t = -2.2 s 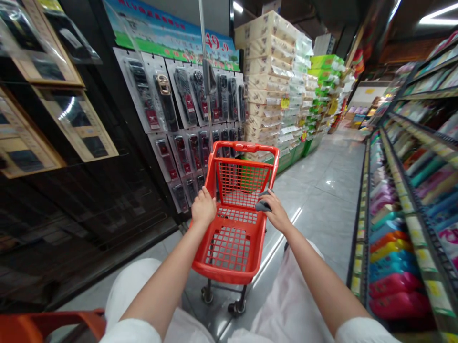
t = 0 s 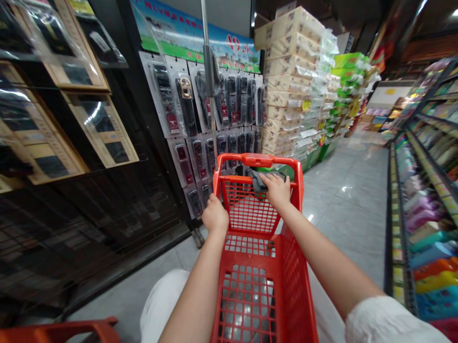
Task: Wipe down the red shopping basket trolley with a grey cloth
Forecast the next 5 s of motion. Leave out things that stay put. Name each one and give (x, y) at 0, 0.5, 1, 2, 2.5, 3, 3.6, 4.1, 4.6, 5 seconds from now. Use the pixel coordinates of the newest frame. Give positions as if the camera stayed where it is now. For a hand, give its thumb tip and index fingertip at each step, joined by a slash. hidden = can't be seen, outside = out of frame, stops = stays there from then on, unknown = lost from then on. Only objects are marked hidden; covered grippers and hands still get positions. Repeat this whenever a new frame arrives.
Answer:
red shopping basket trolley: (252, 244) (249, 242) (251, 245) (249, 233) (249, 229) (252, 241) (252, 259) (255, 256) (252, 248) (247, 247)
grey cloth: (266, 181) (227, 178) (268, 181) (250, 176) (251, 176) (261, 180) (267, 187) (272, 185) (266, 160) (231, 160)
left hand: (217, 204)/(215, 200) (214, 206)/(209, 200) (214, 207)/(213, 201) (214, 199)/(212, 194) (214, 198)/(213, 192) (213, 205)/(212, 197) (212, 214)/(211, 209) (212, 210)/(206, 207) (212, 207)/(204, 194) (210, 208)/(204, 195)
right hand: (266, 185)/(258, 174) (226, 183)/(219, 175) (265, 186)/(259, 177) (255, 179)/(246, 170) (255, 178)/(245, 169) (268, 184)/(257, 174) (270, 190)/(262, 179) (275, 192)/(264, 182) (265, 166)/(261, 151) (227, 163)/(225, 156)

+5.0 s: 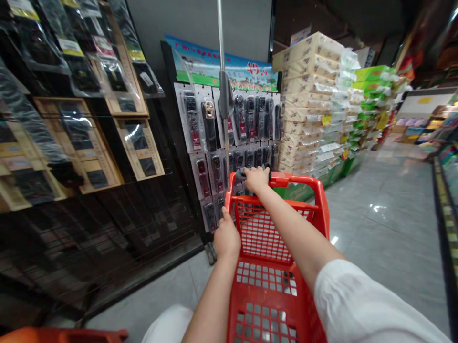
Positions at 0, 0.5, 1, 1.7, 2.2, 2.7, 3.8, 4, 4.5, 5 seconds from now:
red shopping basket trolley: (268, 272) (270, 278) (270, 286) (270, 281) (269, 283) (270, 283) (271, 279) (271, 278) (270, 278) (266, 277)
grey cloth: (250, 174) (238, 187) (230, 204) (231, 201) (262, 200) (253, 197) (316, 223) (318, 240) (332, 178) (279, 173)
left hand: (229, 223)/(223, 209) (227, 226)/(222, 210) (227, 226)/(226, 222) (230, 222)/(230, 219) (228, 224)/(230, 221) (229, 224)/(229, 219) stops
right hand: (247, 177)/(244, 170) (240, 193)/(232, 181) (237, 209)/(224, 203) (234, 205)/(226, 200) (258, 209)/(253, 195) (250, 209)/(243, 198) (327, 241)/(308, 221) (327, 259)/(308, 242) (333, 188)/(326, 171) (277, 177)/(275, 172)

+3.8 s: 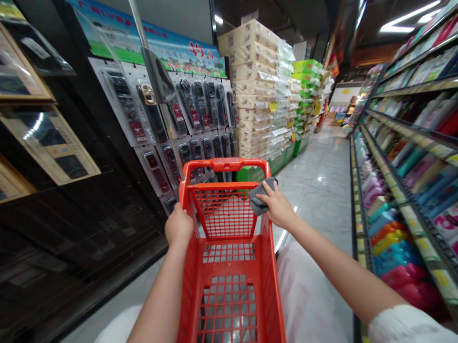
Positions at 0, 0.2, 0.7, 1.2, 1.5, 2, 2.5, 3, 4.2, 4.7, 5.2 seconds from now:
grey cloth: (261, 196) (263, 210) (270, 158) (230, 160) (203, 164) (193, 170) (188, 185) (178, 200) (163, 141) (178, 188) (229, 187)
left hand: (184, 211)/(185, 209) (185, 211)/(185, 209) (184, 212)/(184, 209) (183, 214)/(183, 210) (182, 216)/(183, 212) (182, 216)/(183, 210) (184, 217)/(182, 212) (180, 219)/(168, 210) (180, 221)/(177, 206) (180, 219)/(165, 206) (182, 219)/(185, 207)
right hand: (269, 209)/(256, 197) (269, 222)/(256, 213) (271, 166)/(266, 154) (229, 164)/(227, 160) (202, 166)/(203, 163) (188, 177)/(184, 167) (193, 193)/(182, 182) (187, 206)/(172, 204) (176, 159)/(157, 142) (185, 195)/(172, 190) (231, 196)/(223, 184)

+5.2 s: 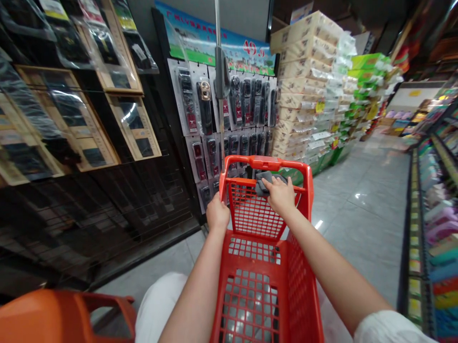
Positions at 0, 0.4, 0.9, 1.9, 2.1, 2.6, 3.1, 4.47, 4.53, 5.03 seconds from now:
grey cloth: (268, 183) (236, 180) (281, 186) (237, 192) (250, 194) (272, 200) (236, 195) (243, 197) (252, 199) (277, 219)
right hand: (269, 192)/(262, 179) (233, 186)/(228, 176) (284, 192)/(276, 180) (236, 203)/(226, 195) (246, 206)/(239, 199) (266, 211)/(270, 193) (228, 206)/(227, 191) (243, 208)/(234, 199) (249, 207)/(240, 200) (270, 231)/(277, 215)

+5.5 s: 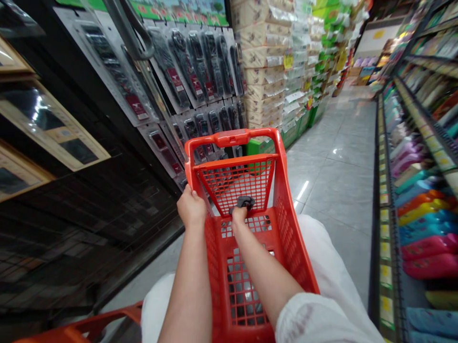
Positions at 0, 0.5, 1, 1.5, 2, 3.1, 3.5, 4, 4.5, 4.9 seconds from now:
grey cloth: (244, 203) (265, 158) (237, 190) (236, 213) (195, 190) hidden (197, 243) (194, 203) (197, 248) (199, 189)
left hand: (194, 193)/(197, 185) (193, 193)/(197, 186) (193, 193)/(197, 186) (192, 192)/(196, 184) (178, 191)/(189, 183) (163, 191)/(189, 187) (152, 199)/(186, 187) (155, 199)/(189, 187) (156, 196)/(188, 187) (171, 191)/(190, 183)
right hand: (237, 205)/(238, 200) (253, 171)/(260, 159) (234, 201)/(226, 187) (231, 218)/(227, 209) (195, 197)/(195, 183) unknown

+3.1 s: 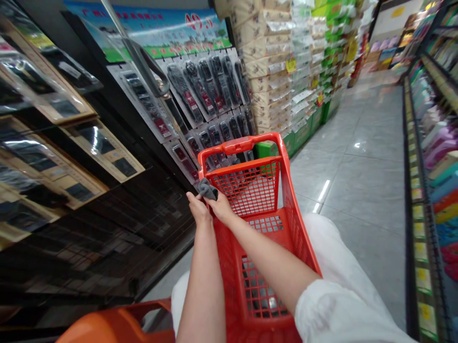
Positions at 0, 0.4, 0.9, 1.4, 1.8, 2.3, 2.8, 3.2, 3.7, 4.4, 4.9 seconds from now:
grey cloth: hidden (216, 237) (212, 203) (216, 240) (215, 191) (227, 214) (237, 233) (235, 223) (220, 206) (226, 245) (219, 234)
left hand: (186, 194)/(207, 189) (178, 200)/(205, 189) (181, 200)/(206, 189) (182, 198)/(206, 190) (193, 194)/(207, 186) (195, 192)/(209, 188) (196, 191)/(209, 189) (196, 193)/(210, 190) (193, 197)/(209, 189) (190, 198)/(207, 190) (186, 199)/(207, 191)

